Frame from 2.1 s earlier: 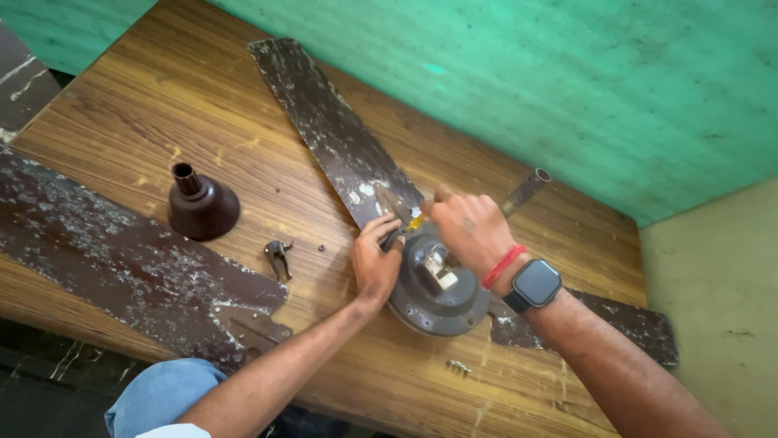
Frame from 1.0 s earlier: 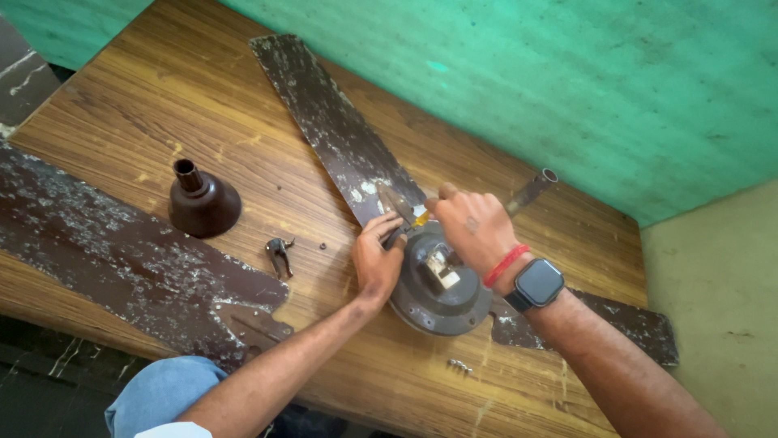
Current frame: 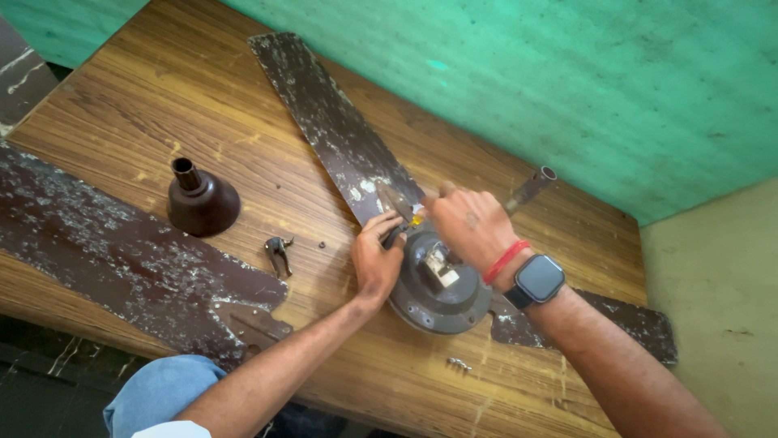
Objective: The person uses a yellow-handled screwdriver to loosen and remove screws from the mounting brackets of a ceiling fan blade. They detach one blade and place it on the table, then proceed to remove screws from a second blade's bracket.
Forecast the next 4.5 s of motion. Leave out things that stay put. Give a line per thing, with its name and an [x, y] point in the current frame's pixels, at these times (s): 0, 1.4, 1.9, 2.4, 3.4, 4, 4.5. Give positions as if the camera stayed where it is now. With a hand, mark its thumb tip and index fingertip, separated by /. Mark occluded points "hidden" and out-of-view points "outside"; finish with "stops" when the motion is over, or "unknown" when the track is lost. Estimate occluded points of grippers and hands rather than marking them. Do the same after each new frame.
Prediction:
right hand: [440, 213]/[430, 205] [449, 212]/[429, 200] [451, 213]/[430, 201] [434, 211]/[424, 205] [433, 213]/[425, 206] [428, 218]/[419, 210] [446, 233]/[439, 225]

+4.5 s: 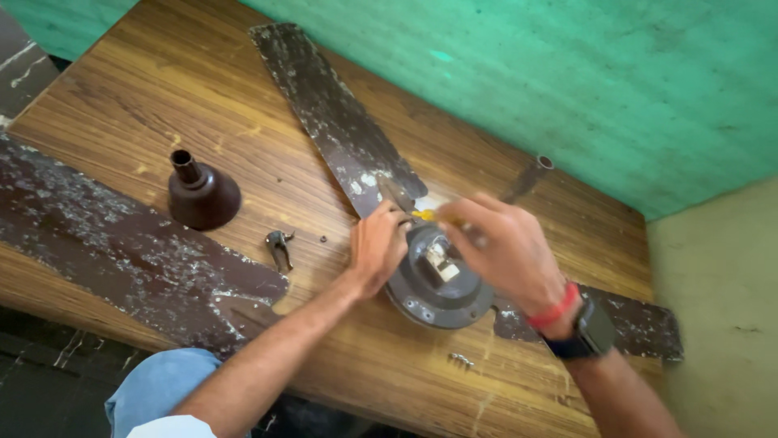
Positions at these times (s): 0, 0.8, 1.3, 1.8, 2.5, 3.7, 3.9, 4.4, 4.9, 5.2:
yellow-handled screwdriver: [428, 215] [532, 320] [523, 321] [524, 322] [519, 320] [511, 321] stops
small dark screw: hidden hidden hidden hidden hidden [402, 203] [389, 210] [376, 217] [363, 225] [355, 229]
left hand: [407, 225]/[409, 223] [402, 226]/[407, 214] [409, 222]/[399, 207] [397, 222]/[408, 220] [405, 216]/[403, 206] [403, 195]/[406, 197] [388, 206]/[389, 210] [340, 228]/[360, 234] [352, 219]/[364, 231] [350, 218]/[354, 219]
right hand: [448, 227]/[441, 219] [539, 336]/[544, 320] [530, 338]/[534, 322] [530, 337]/[534, 321] [525, 336]/[529, 321] [518, 336]/[521, 320] stops

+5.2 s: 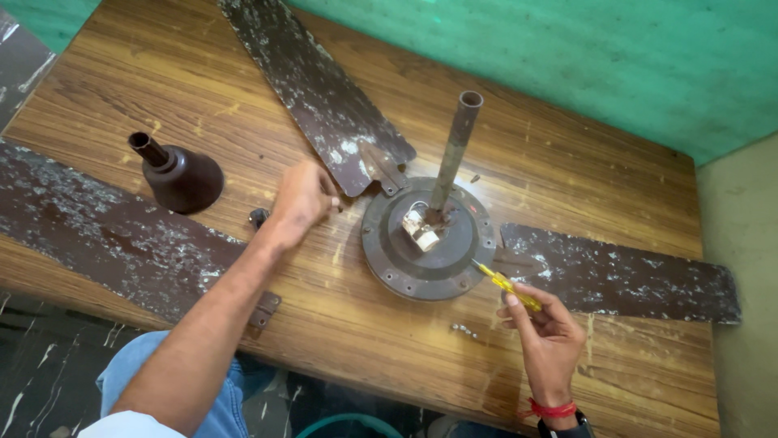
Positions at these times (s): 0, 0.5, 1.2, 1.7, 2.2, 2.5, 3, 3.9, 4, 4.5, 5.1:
yellow-handled screwdriver: [506, 285] [505, 284] [505, 284] [503, 278] [505, 276] [519, 276] [509, 279] [513, 282] [512, 287] [505, 294] [501, 291]
worn brown fan blade: [312, 89] [311, 88] [250, 71] [252, 66] [265, 91] stops
fan motor with downrod: [428, 237] [428, 237] [428, 237] [428, 237] [438, 243] [445, 244] [459, 274] [435, 246] [432, 238] [439, 229] [440, 220]
left hand: [330, 196]/[336, 197] [340, 180]/[342, 173] [304, 147]/[298, 136] [353, 159]/[337, 123] [422, 282]/[432, 209] [426, 280]/[434, 209] [508, 258]/[550, 190] [474, 163]/[448, 146] [466, 152]/[441, 137] [477, 139]/[472, 115] [476, 128]/[456, 90]
right hand: [511, 301]/[516, 284] [512, 301]/[516, 284] [512, 300]/[516, 283] [511, 298]/[516, 280] [513, 293]/[517, 278] [528, 290]/[531, 274] [518, 294]/[520, 279] [522, 293]/[523, 279] [522, 291]/[522, 280] [504, 292]/[506, 284] [500, 291]/[501, 282]

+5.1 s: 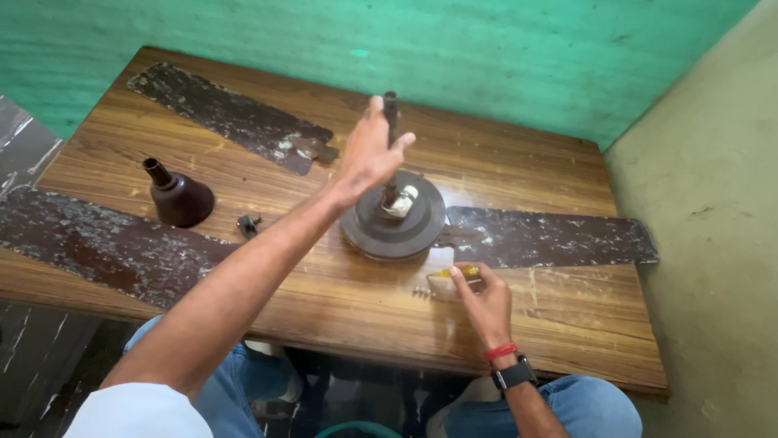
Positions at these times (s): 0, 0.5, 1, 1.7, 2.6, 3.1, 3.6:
fan motor with downrod: [393, 214] [400, 211] [403, 207] [407, 208] [406, 203] [405, 200] [404, 195]
left hand: [408, 135]/[389, 108] [419, 140]/[411, 124] [422, 134]/[407, 95] [439, 138]/[412, 114] [436, 133]/[411, 116] [418, 136]/[427, 105] [433, 124]/[413, 102]

